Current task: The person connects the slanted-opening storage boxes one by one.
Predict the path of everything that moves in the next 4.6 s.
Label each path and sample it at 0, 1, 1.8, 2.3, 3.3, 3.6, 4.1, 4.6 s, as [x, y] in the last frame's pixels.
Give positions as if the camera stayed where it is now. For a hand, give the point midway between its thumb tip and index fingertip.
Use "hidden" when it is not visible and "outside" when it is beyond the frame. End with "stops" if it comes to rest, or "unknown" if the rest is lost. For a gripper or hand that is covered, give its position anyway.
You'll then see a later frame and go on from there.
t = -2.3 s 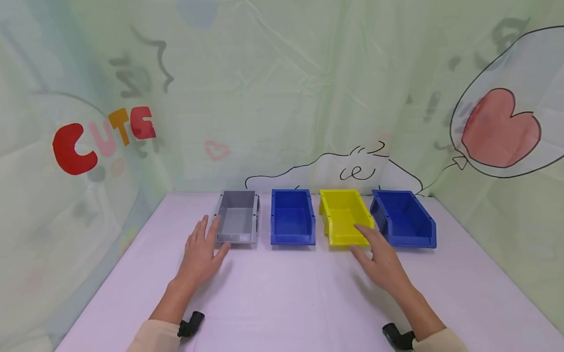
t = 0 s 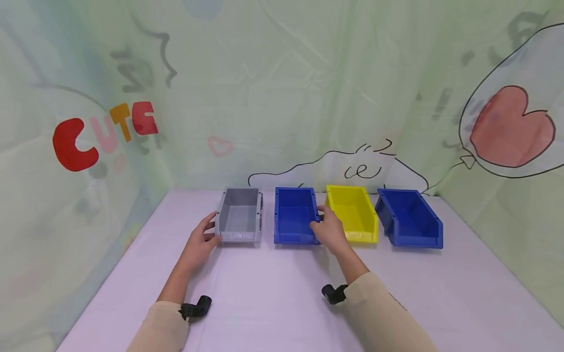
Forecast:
blue storage box: [296, 216] [293, 213] [287, 205] stops
right hand: [329, 214] [329, 214] [323, 207] [321, 206] [318, 202] [319, 205] [316, 198] [316, 198]

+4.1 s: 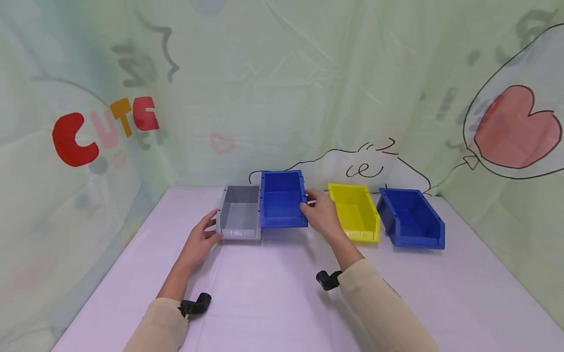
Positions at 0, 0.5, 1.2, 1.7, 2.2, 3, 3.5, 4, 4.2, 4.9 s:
blue storage box: [284, 199] [285, 201] [285, 201] [285, 201] [284, 202] [284, 204] [284, 207] [284, 209] stops
right hand: [317, 197] [317, 197] [280, 204] [271, 209] [271, 209] [270, 212] [270, 215] [270, 217] stops

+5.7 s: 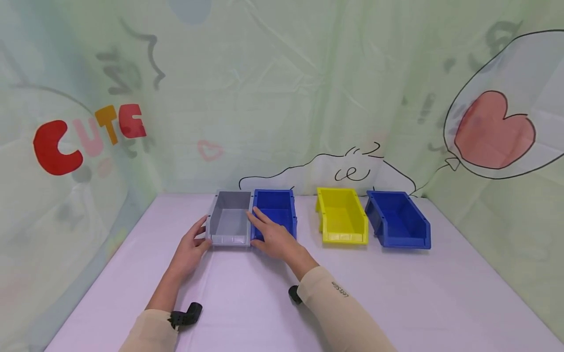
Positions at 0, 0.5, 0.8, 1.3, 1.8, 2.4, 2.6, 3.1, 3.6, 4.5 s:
right hand: [261, 227] [262, 227] [262, 227] [261, 227] [261, 227] [262, 225] [265, 224] [272, 220] [281, 219] [297, 212]

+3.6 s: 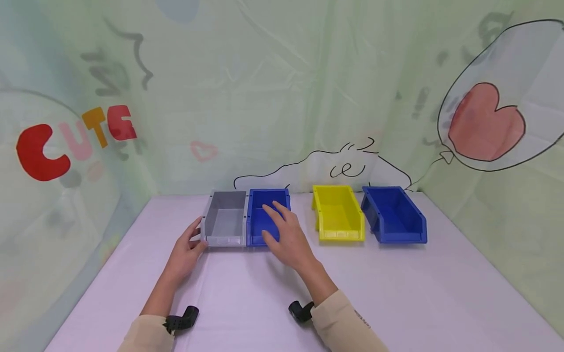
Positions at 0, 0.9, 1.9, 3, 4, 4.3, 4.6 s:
right hand: [277, 219] [293, 210] [319, 203] [348, 203] [366, 207] [370, 209] [371, 211]

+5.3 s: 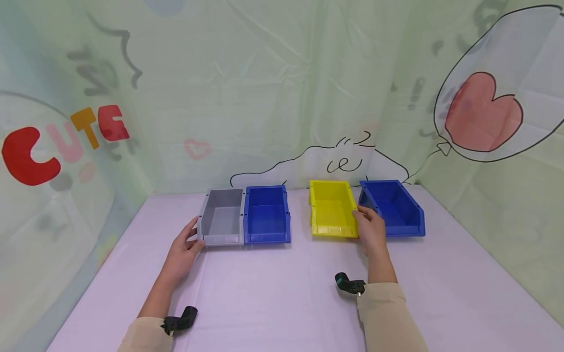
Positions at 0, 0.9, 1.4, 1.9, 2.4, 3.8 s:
yellow storage box: [334, 208] [331, 203] [333, 197] [332, 194] [325, 195] [314, 200]
right hand: [369, 208] [368, 203] [371, 198] [370, 196] [364, 195] [353, 199]

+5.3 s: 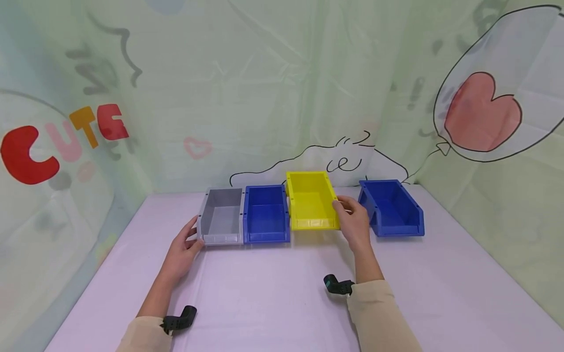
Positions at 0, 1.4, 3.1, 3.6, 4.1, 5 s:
right hand: [349, 198] [340, 189] [300, 208] [299, 210] [299, 213] [298, 217]

